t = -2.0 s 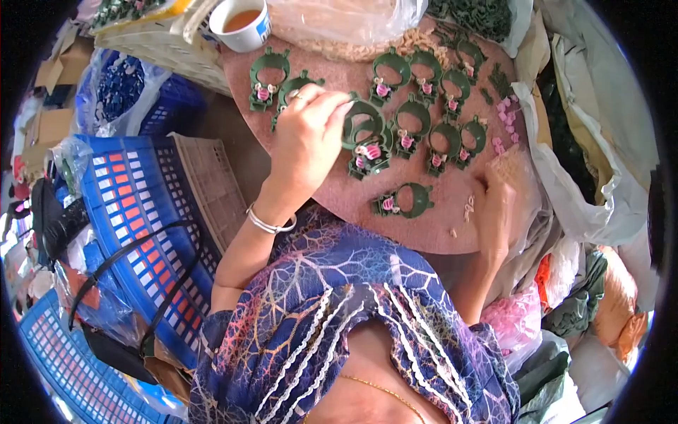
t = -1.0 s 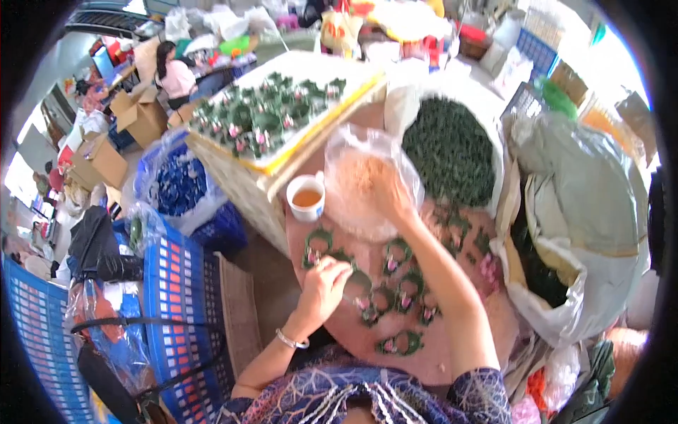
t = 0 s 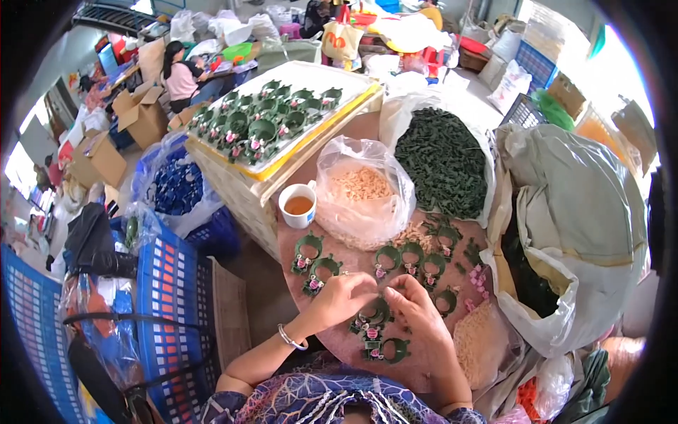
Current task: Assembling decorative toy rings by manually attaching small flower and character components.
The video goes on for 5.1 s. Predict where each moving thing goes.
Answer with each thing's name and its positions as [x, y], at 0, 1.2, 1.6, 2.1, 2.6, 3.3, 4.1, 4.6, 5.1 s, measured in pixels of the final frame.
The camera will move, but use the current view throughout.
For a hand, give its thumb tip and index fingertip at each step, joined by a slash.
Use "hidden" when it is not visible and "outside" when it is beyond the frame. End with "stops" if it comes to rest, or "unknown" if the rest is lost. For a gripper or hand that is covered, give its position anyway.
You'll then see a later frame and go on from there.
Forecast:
green toy ring with pink character: [373, 316] [365, 281] [375, 288] [379, 290] [363, 295] [368, 291] [392, 299] stops
small beige plastic piece: hidden [398, 291] [399, 306] [391, 301] hidden hidden hidden hidden hidden
small beige plastic piece: hidden hidden hidden hidden hidden hidden hidden [433, 314] [415, 311]
left hand: [373, 297]/[373, 284] [349, 286]/[364, 277] [358, 293]/[371, 282] [361, 294]/[375, 285] [351, 297]/[363, 288] [351, 291]/[369, 287] [373, 299]/[389, 296] stops
right hand: [389, 288]/[386, 289] [404, 293]/[397, 287] [404, 305]/[406, 298] [399, 302]/[399, 295] [377, 202]/[377, 198] [507, 356]/[509, 351] [505, 342]/[509, 334] [445, 318]/[443, 308] [421, 315]/[420, 304]

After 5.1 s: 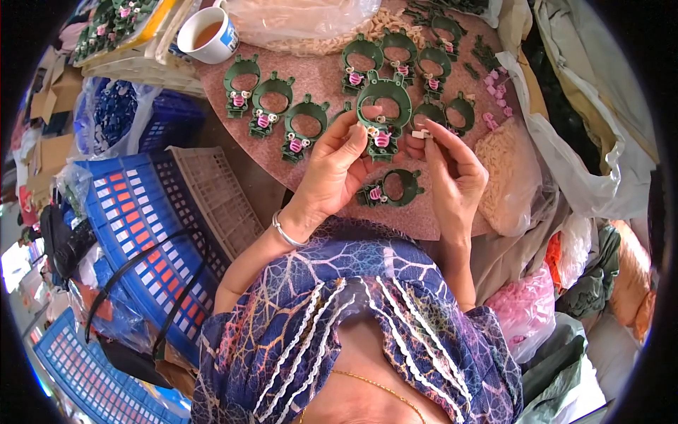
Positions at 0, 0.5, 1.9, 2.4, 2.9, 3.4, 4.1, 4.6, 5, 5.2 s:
green toy ring with pink character: [382, 114] [381, 118] [394, 123] [397, 130] [409, 137] [408, 137] [410, 140] [415, 121] [390, 119] [362, 103]
small beige plastic piece: [421, 134] [415, 140] [401, 143] hidden hidden hidden hidden hidden hidden hidden
left hand: [359, 124]/[378, 108] [359, 129]/[377, 113] [368, 135]/[382, 120] [384, 153]/[392, 123] [385, 166]/[392, 136] [388, 167]/[395, 135] [385, 148]/[395, 129] [382, 167]/[400, 142] [367, 145]/[364, 119] [340, 121]/[346, 108]
right hand: [431, 140]/[426, 123] [428, 146]/[426, 136] [389, 156]/[433, 117] [394, 156]/[418, 130] [399, 163]/[405, 165] [391, 165]/[432, 144] [425, 137]/[431, 103] [427, 123]/[422, 116] [419, 125]/[413, 107] [484, 88]/[484, 70]

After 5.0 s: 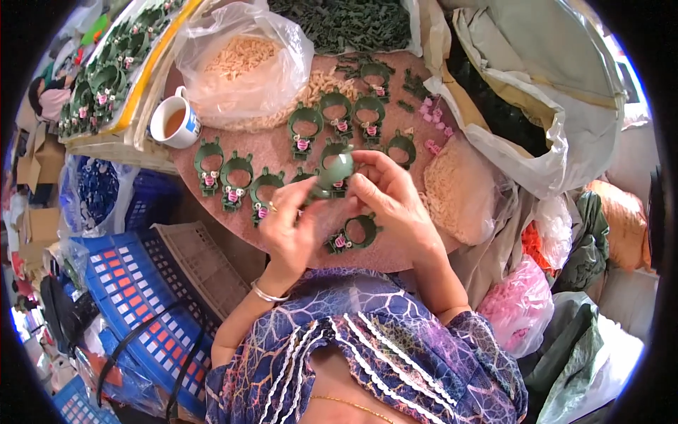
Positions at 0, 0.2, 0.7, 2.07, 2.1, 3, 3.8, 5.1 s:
green toy ring with pink character: [334, 174] [309, 165] [258, 191] [300, 244] [301, 243] [303, 236] stops
left hand: [320, 201]/[312, 180] [293, 186]/[297, 173] [239, 215]/[251, 209] [284, 253]/[293, 254] [285, 252]/[293, 253] [309, 264]/[290, 243] [308, 260]/[289, 242] [313, 256]/[294, 240]
right hand: [358, 173]/[353, 158] [418, 118]/[413, 101] [420, 99]/[417, 86] [324, 260]/[314, 251] [324, 260]/[314, 251] [319, 250]/[314, 243] [380, 136]/[372, 126] [317, 233]/[306, 226]

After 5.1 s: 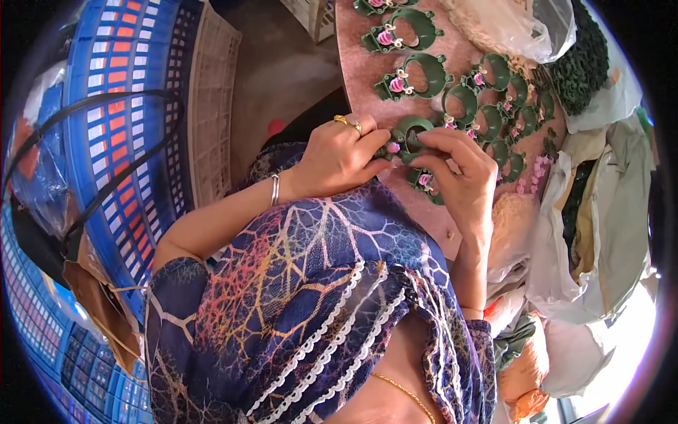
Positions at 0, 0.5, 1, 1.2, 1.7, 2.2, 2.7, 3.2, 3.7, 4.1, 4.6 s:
green toy ring with pink character: [408, 138] [410, 135] [411, 137] [409, 136] [409, 138] [419, 125] [446, 106] hidden hidden hidden hidden
left hand: [382, 163]/[387, 134] [384, 163]/[391, 137] [388, 166]/[393, 138] [391, 164]/[395, 138] [384, 160]/[387, 133] [377, 124]/[382, 123] [402, 106]/[400, 95] unknown
right hand: [426, 153]/[427, 140] [414, 152]/[414, 143] [420, 138]/[419, 135] [421, 132]/[416, 129] [468, 131]/[470, 111] [455, 139]/[458, 120] [485, 152]/[492, 134] [500, 158]/[502, 147] [498, 164]/[500, 156] [500, 165]/[504, 155] [538, 208]/[539, 203]

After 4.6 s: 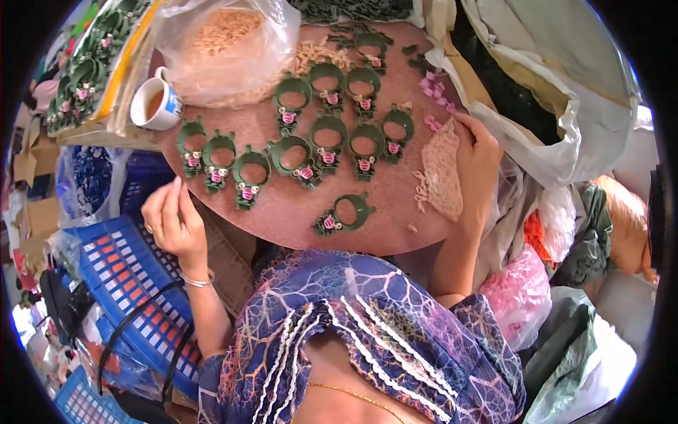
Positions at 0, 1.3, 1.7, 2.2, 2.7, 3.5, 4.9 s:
green toy ring with pink character: [395, 132] [395, 132] [395, 132] [395, 132] [395, 132] [408, 127] [330, 168]
left hand: [183, 182]/[178, 175] [274, 222]/[254, 213] [274, 221]/[257, 212] [273, 221]/[257, 213] [272, 221]/[257, 212] [276, 219]/[264, 210] [343, 204]/[339, 155]
right hand: [461, 124]/[461, 117] [423, 108]/[413, 96] [433, 125]/[428, 115] [422, 143]/[414, 133] [416, 148]/[409, 128] [427, 123]/[433, 119] [342, 189]/[346, 182]

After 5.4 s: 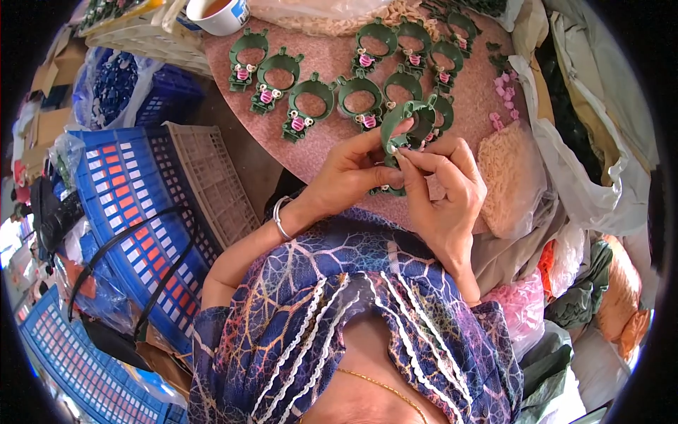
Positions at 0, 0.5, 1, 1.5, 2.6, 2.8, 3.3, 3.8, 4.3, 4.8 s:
green toy ring with pink character: [407, 129] [408, 128] [405, 129] [395, 130] [403, 132] [396, 123] [385, 127] [375, 117] [372, 105] [381, 114]
small beige plastic piece: hidden hidden hidden [473, 165] [416, 154] [433, 144] hidden hidden hidden hidden
small beige plastic piece: hidden hidden hidden hidden hidden hidden hidden hidden [402, 114] [389, 128]
left hand: [400, 174]/[407, 120] [394, 169]/[400, 121] [396, 175]/[401, 116] [384, 163]/[387, 115] [395, 170]/[397, 116] [389, 162]/[390, 110] [373, 164]/[372, 113] [365, 154]/[364, 105] [370, 140]/[365, 90] [379, 157]/[370, 97]
right hand: [404, 164]/[409, 156] [398, 158]/[404, 152] [413, 154]/[420, 148] [477, 173]/[480, 163] [410, 166]/[430, 153] [433, 154]/[449, 142] [474, 73]/[473, 65] [439, 22]/[439, 18] [418, 118]/[411, 105] [408, 138]/[405, 124]

